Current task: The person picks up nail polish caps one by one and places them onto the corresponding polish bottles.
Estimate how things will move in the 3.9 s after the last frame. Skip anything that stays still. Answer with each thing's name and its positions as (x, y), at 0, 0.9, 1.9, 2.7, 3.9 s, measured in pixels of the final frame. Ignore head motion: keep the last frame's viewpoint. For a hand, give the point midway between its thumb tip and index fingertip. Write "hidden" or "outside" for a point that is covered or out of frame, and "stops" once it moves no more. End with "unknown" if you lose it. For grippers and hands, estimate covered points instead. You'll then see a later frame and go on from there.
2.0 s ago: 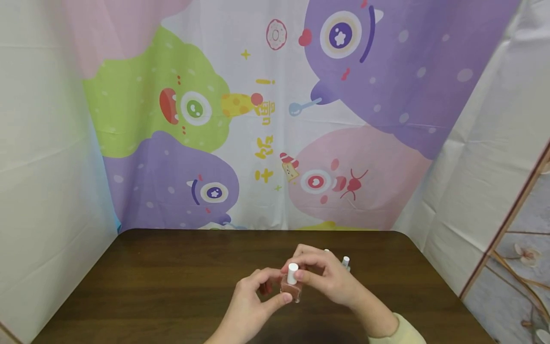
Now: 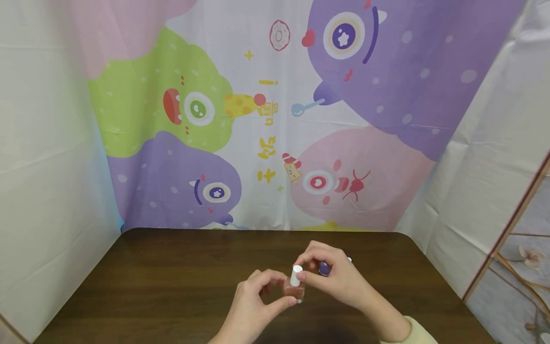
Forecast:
dusty pink nail polish bottle: (294, 291) (312, 273) (322, 274) (320, 279) (318, 284)
white nail polish cap: (297, 275) (315, 260) (326, 262) (322, 268) (320, 274)
left hand: (290, 285) (270, 280) (235, 281) (225, 285) (223, 286)
right hand: (293, 267) (311, 254) (321, 257) (318, 261) (316, 267)

